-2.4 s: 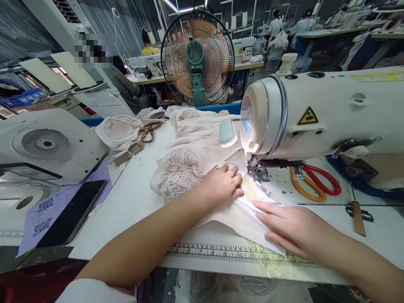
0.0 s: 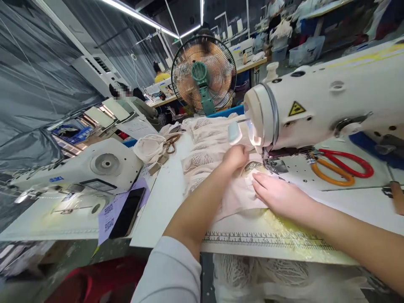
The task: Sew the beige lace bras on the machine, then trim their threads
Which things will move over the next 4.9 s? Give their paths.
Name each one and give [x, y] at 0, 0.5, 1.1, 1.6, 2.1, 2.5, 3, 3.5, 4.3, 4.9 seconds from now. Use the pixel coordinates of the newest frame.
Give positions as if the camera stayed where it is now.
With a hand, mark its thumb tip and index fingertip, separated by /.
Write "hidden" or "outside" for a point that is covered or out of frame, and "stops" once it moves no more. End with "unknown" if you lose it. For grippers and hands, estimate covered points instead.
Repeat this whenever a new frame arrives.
beige lace bra: [229, 187] [226, 190] [211, 180] [213, 176] [215, 176] [215, 174] [216, 172] [216, 173] [216, 172] [219, 172]
left hand: [248, 152]/[247, 154] [240, 155]/[242, 154] [262, 192]/[260, 180] [268, 189]/[264, 177] [270, 185]/[265, 171] [269, 185]/[264, 173] [269, 186]/[267, 175] [270, 187]/[268, 174] [268, 184]/[267, 172] [265, 190]/[271, 186]
right hand: [262, 191]/[252, 184] [263, 192]/[254, 185] [283, 206]/[273, 203] [285, 208]/[277, 207] [287, 201]/[275, 198] [286, 200]/[274, 198] [288, 199]/[284, 206] [287, 199]/[283, 205] [287, 199]/[277, 201] [284, 202]/[272, 194]

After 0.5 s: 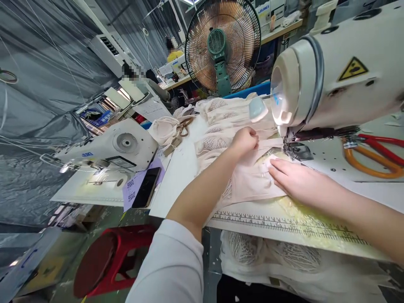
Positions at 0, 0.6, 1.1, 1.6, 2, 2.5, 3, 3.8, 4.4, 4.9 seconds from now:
beige lace bra: [239, 173] [224, 161] [227, 157] [228, 157] [229, 155] [230, 152] [229, 154] [229, 153] [234, 152] [234, 149]
left hand: [256, 138]/[258, 136] [278, 177]/[277, 165] [285, 174]/[282, 162] [288, 171]/[284, 156] [286, 170]/[281, 158] [287, 172]/[286, 160] [288, 172]/[286, 158] [285, 170]/[285, 156] [282, 174]/[289, 171] [279, 169]/[285, 167]
right hand: [279, 178]/[268, 170] [301, 192]/[289, 189] [304, 193]/[294, 193] [306, 187]/[292, 183] [306, 186]/[291, 184] [309, 185]/[302, 192] [307, 185]/[301, 191] [307, 185]/[294, 186] [303, 188]/[289, 180] [304, 188]/[289, 183]

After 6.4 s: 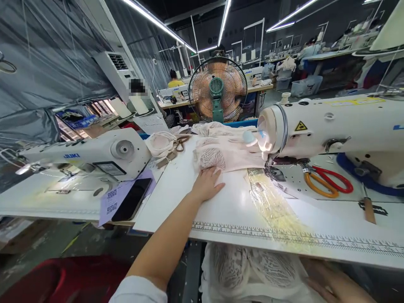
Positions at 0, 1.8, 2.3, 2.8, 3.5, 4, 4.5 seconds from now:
beige lace bra: [224, 157] [223, 145] stops
beige lace bra: [249, 269] outside [226, 205] [223, 196] [220, 194] [220, 192] [219, 190]
left hand: [222, 184]/[219, 171] outside/[298, 301] [197, 188]/[199, 189] [247, 193]/[255, 191] [273, 189]/[266, 178] [272, 192]/[264, 184] [266, 186]/[268, 183]

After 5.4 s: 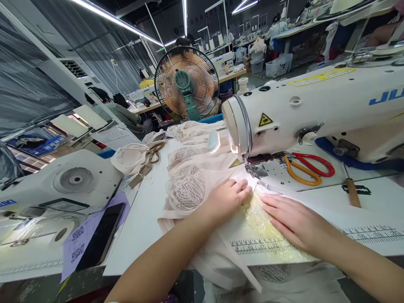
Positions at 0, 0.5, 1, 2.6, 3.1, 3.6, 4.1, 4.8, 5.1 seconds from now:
beige lace bra: [199, 202] [199, 197] [199, 200] [214, 222] [214, 213] [213, 222] [214, 219] [213, 214] [212, 212]
left hand: [243, 197]/[250, 190] [235, 183]/[242, 180] [232, 179]/[238, 174] [213, 190]/[220, 183] [232, 162]/[228, 169] [251, 199]/[247, 185] [250, 193]/[246, 179] [250, 193]/[247, 179] [247, 189]/[245, 177]
right hand: [274, 218]/[259, 207] [273, 218]/[260, 208] [265, 230]/[253, 220] [257, 218]/[256, 224] [245, 216]/[236, 202] [248, 212]/[240, 198] [264, 215]/[255, 206] [265, 212]/[256, 208] [264, 211]/[255, 203]

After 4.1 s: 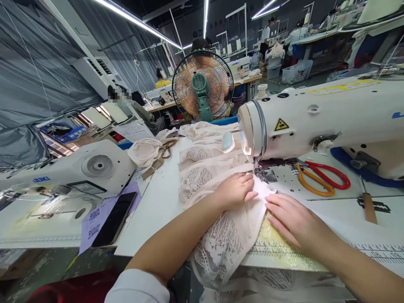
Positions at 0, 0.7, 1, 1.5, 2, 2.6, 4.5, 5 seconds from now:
beige lace bra: [221, 215] [220, 211] [219, 209] [211, 206] [210, 196] [208, 191] [208, 151] [208, 151]
beige lace bra: [262, 284] [262, 284] [262, 284] [262, 284] [262, 284] [262, 284] outside outside
left hand: [258, 195]/[254, 181] [258, 195]/[256, 182] [255, 191]/[254, 179] [265, 215]/[265, 199] [254, 197]/[262, 194] [250, 183]/[255, 182] outside/[245, 298] outside/[267, 297]
right hand: [271, 217]/[262, 208] [272, 215]/[263, 210] [271, 213]/[262, 205] [273, 211]/[266, 200] stops

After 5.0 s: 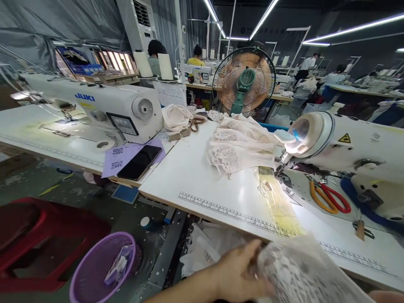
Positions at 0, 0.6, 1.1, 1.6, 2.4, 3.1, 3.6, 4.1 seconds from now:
beige lace bra: [303, 274] [246, 199] [235, 183] [239, 180] [236, 175] [243, 171] [242, 170] [238, 170]
left hand: [276, 293]/[271, 254] [224, 169]/[221, 165] [279, 201]/[279, 194] [283, 198]/[276, 184] [278, 190]/[276, 179] [278, 193]/[274, 192] [272, 186]/[273, 185] [270, 178]/[267, 177]

